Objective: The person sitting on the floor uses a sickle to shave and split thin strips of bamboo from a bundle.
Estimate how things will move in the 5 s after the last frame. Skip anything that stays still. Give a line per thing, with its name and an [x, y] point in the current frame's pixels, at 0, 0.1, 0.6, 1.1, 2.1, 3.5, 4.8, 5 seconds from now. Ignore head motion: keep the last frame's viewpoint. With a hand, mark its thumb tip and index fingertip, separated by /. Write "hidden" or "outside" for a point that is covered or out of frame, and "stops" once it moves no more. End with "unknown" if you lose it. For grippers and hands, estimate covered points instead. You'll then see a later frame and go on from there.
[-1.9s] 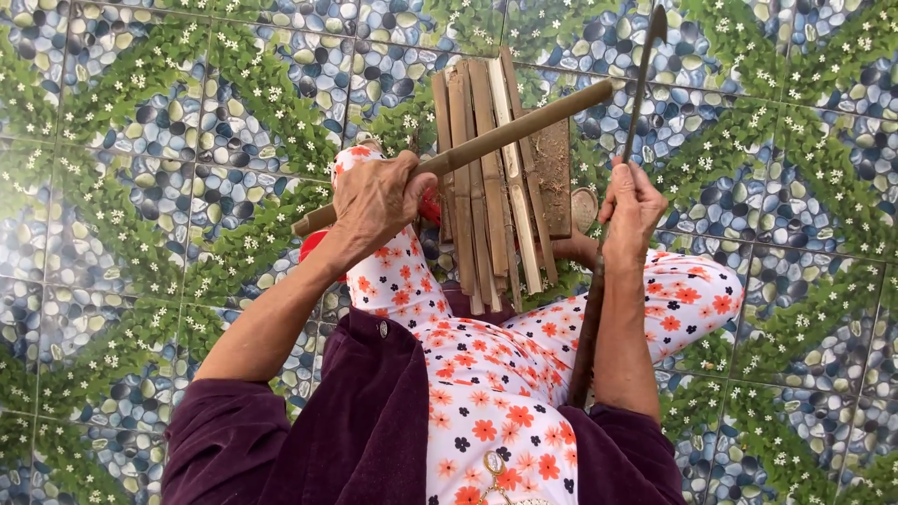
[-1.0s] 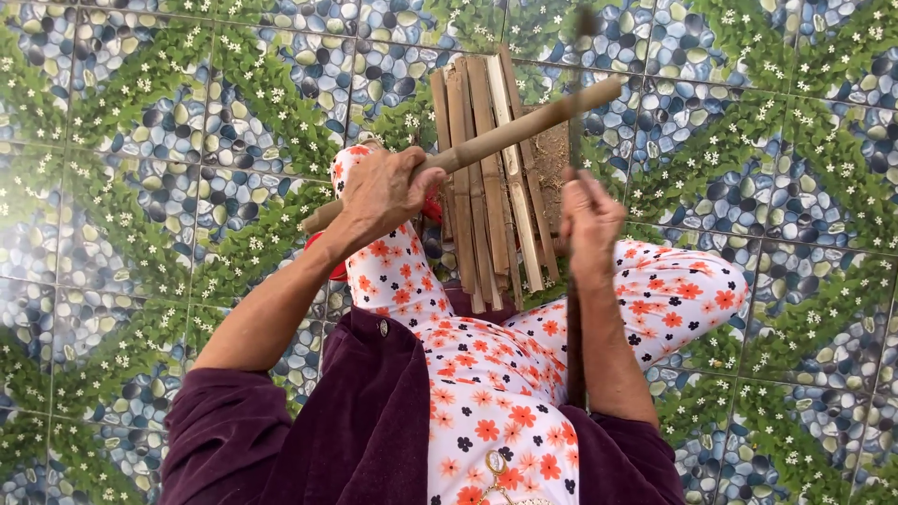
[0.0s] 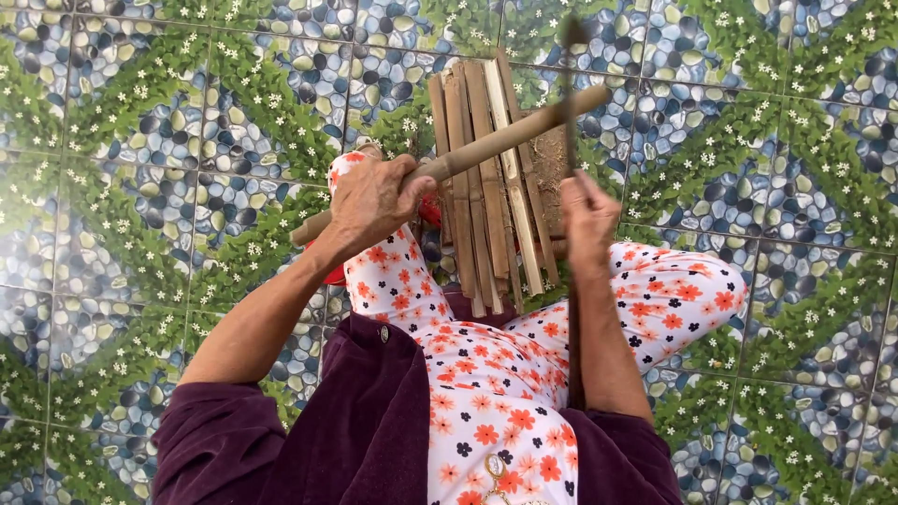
long-handled sickle: [574, 203] [600, 203] [529, 224] [557, 210] [538, 212] [525, 220] [518, 224] [554, 210]
tan bamboo strip: [450, 164] [453, 166] [471, 155] [455, 166] [455, 163] [467, 158] [470, 155] [451, 150]
left hand: [430, 173]/[414, 183] [429, 183]/[409, 189] [451, 163]/[435, 175] [437, 175]/[427, 192] [434, 174]/[422, 193] [448, 162]/[428, 172] [452, 163]/[433, 167] [432, 157]/[413, 162]
right hand: [569, 179]/[571, 168] [605, 177]/[601, 166] [516, 210]/[522, 193] [548, 196]/[549, 182] [527, 192]/[534, 181] [503, 204]/[512, 188] [506, 205]/[514, 189] [542, 194]/[552, 180]

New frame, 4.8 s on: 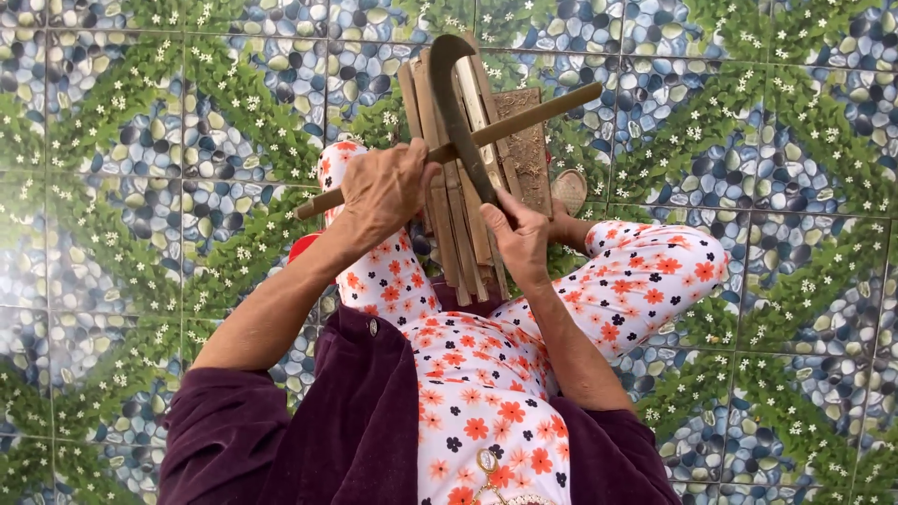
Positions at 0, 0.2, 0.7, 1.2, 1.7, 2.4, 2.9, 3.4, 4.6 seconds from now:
long-handled sickle: [501, 217] [537, 200] [497, 213] [578, 194] [563, 197] [575, 199] [489, 225] [548, 202] [559, 208]
tan bamboo strip: [448, 151] [427, 147] [440, 152] [419, 165] [404, 171] [413, 176] [419, 165] [418, 157] [404, 181]
left hand: [431, 161]/[412, 166] [409, 156]/[391, 163] [423, 160]/[404, 164] [403, 175]/[381, 180] [391, 184]/[368, 189] [397, 202]/[375, 193] [412, 175]/[386, 173] [414, 165]/[393, 161] [389, 203]/[375, 189]
right hand: [487, 199]/[495, 182] [524, 185]/[534, 171] [479, 206]/[484, 187] [577, 171]/[576, 163] [561, 168]/[565, 162] [572, 171]/[574, 164] [470, 216]/[481, 198] [542, 187]/[547, 176] [558, 177]/[556, 170]

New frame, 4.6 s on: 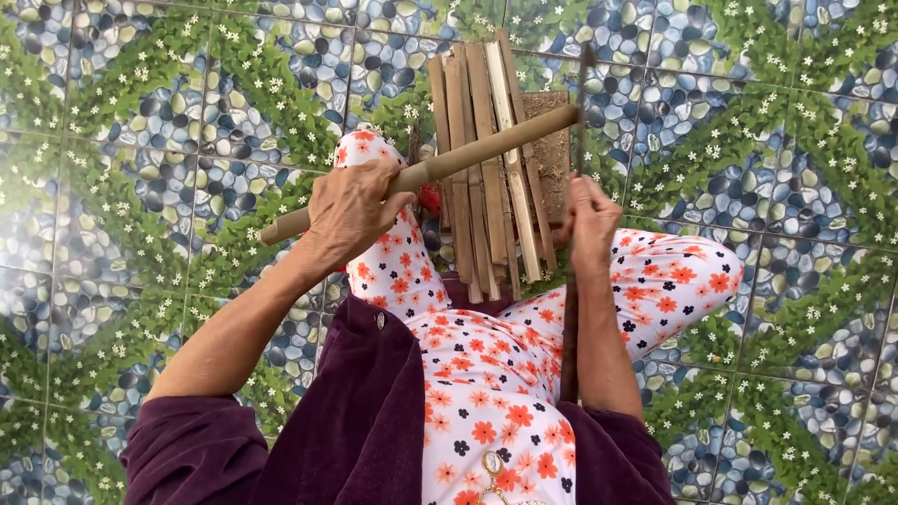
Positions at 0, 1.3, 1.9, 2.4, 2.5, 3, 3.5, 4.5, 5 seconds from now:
long-handled sickle: [577, 210] [542, 205] [506, 218] [530, 218] [501, 228] [581, 210] [549, 212] [504, 236] [504, 234]
tan bamboo strip: [422, 174] [429, 162] [435, 161] [443, 164] [445, 163] [422, 174] [420, 165] [452, 161] [455, 161]
left hand: [406, 196]/[393, 180] [410, 173]/[399, 171] [423, 171]/[408, 166] [432, 178]/[413, 172] [436, 176]/[417, 169] [412, 185]/[387, 189] [398, 174]/[390, 180] [437, 156]/[419, 182] [444, 177]/[434, 186]
right hand: [578, 179]/[576, 171] [536, 186]/[546, 175] [490, 214]/[499, 196] [525, 207]/[526, 195] [482, 224]/[492, 203] [580, 183]/[579, 176] [541, 196]/[549, 184] [482, 229]/[496, 208] [484, 228]/[497, 208]

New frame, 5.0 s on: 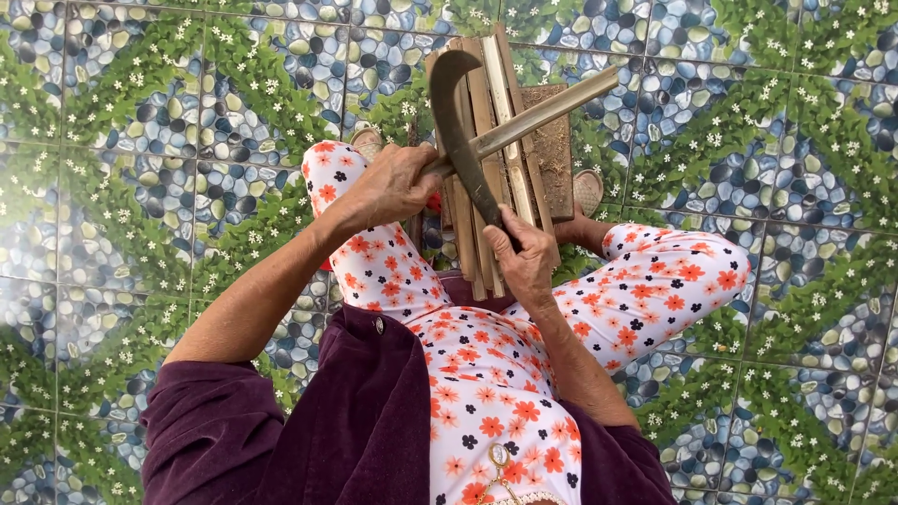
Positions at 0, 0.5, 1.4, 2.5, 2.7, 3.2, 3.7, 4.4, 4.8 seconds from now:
long-handled sickle: [502, 233] [525, 220] [559, 196] [511, 220] [572, 197] [531, 200] [565, 209] [553, 202] [585, 192]
tan bamboo strip: [452, 161] [463, 171] [458, 169] [446, 153] [430, 165] [481, 156] [489, 168] [512, 148] [499, 171]
left hand: [441, 177]/[432, 186] [443, 191]/[434, 206] [438, 189]/[422, 200] [423, 165]/[415, 184] [415, 172]/[401, 193] [458, 182]/[460, 169] [458, 202]/[468, 174] [467, 184]/[476, 174] [462, 212]/[467, 195]
right hand: [482, 228]/[495, 207] [512, 216]/[523, 196] [550, 181]/[560, 170] [497, 216]/[504, 196] [570, 182]/[576, 172] [525, 191]/[516, 179] [556, 198]/[553, 182] [535, 196]/[544, 182] [583, 180]/[582, 173]

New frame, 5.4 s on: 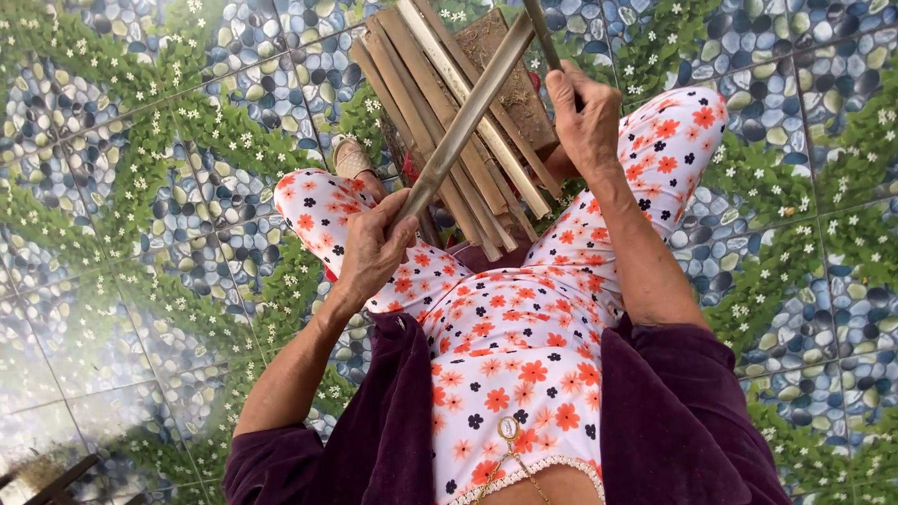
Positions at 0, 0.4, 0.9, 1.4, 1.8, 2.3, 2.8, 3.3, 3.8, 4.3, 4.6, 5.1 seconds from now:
long-handled sickle: [567, 87] [505, 178] [550, 109] [556, 93] [513, 179] [573, 73] [539, 105] [513, 178] [614, 70] [557, 102] [524, 132] [524, 135]
tan bamboo strip: [438, 166] [430, 140] [429, 159] [438, 174] [446, 142] [439, 170] [445, 165] [440, 149] [383, 180] [421, 142] [430, 140] [432, 146]
left hand: [418, 221]/[420, 188] [419, 183]/[421, 152] [409, 203]/[420, 180] [407, 223]/[417, 206] [438, 186]/[436, 163] [421, 221]/[439, 203] [427, 216]/[452, 214] [431, 173]/[445, 166] [386, 219]/[400, 204] [438, 162]/[435, 146] [453, 161]/[452, 147] [464, 173]/[456, 166]
right hand: [551, 76]/[557, 68] [476, 175]/[478, 160] [534, 109]/[536, 120] [539, 82]/[542, 75] [483, 171]/[486, 157] [555, 62]/[558, 66] [517, 107]/[521, 98] [480, 177]/[478, 156] [584, 43]/[584, 56] [537, 82]/[528, 82] [503, 113]/[501, 120] [501, 113]/[501, 121]

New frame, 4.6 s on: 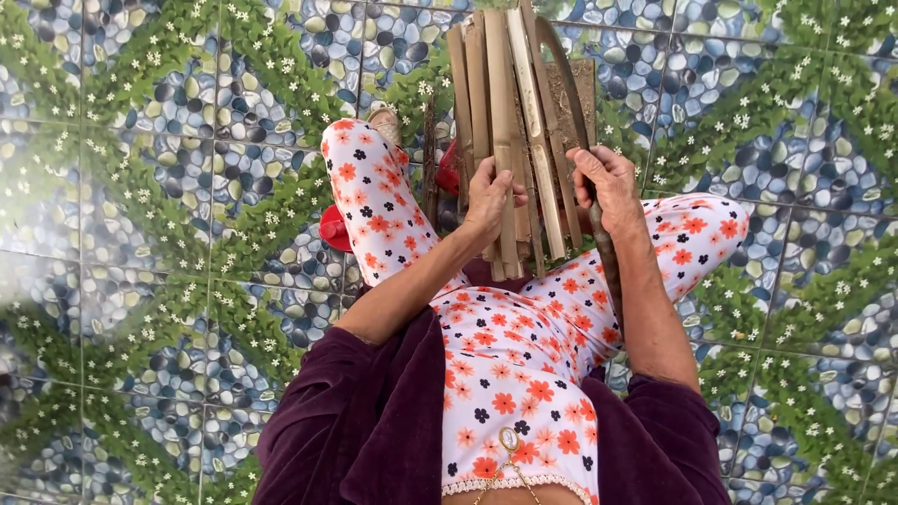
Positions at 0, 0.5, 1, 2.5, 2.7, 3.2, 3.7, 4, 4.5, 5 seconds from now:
long-handled sickle: [589, 175] [585, 178] [588, 174] [596, 189] [597, 192] [592, 209] [605, 218] [603, 250] [604, 234] [563, 182]
bamboo strip with pale inner face: [536, 136] [536, 136] [536, 136] [533, 122] [533, 125] [531, 124] [536, 120] [503, 71] [499, 80] [489, 85]
left hand: [506, 171]/[508, 157] [509, 186]/[500, 176] [516, 191]/[491, 174] [561, 244]/[559, 243] [565, 247]/[566, 244] [578, 267]/[566, 251] [585, 250]/[576, 234] [512, 155]/[514, 156] [466, 133]/[477, 138] [426, 79]/[438, 67]
right hand: [580, 150]/[572, 155] [576, 148]/[569, 155] [581, 146]/[573, 150] [609, 149]/[579, 157] [615, 150]/[580, 157] [610, 168]/[577, 173] [630, 189]/[603, 192] [622, 221]/[589, 226] [622, 205]/[590, 208] [562, 177]/[548, 166]

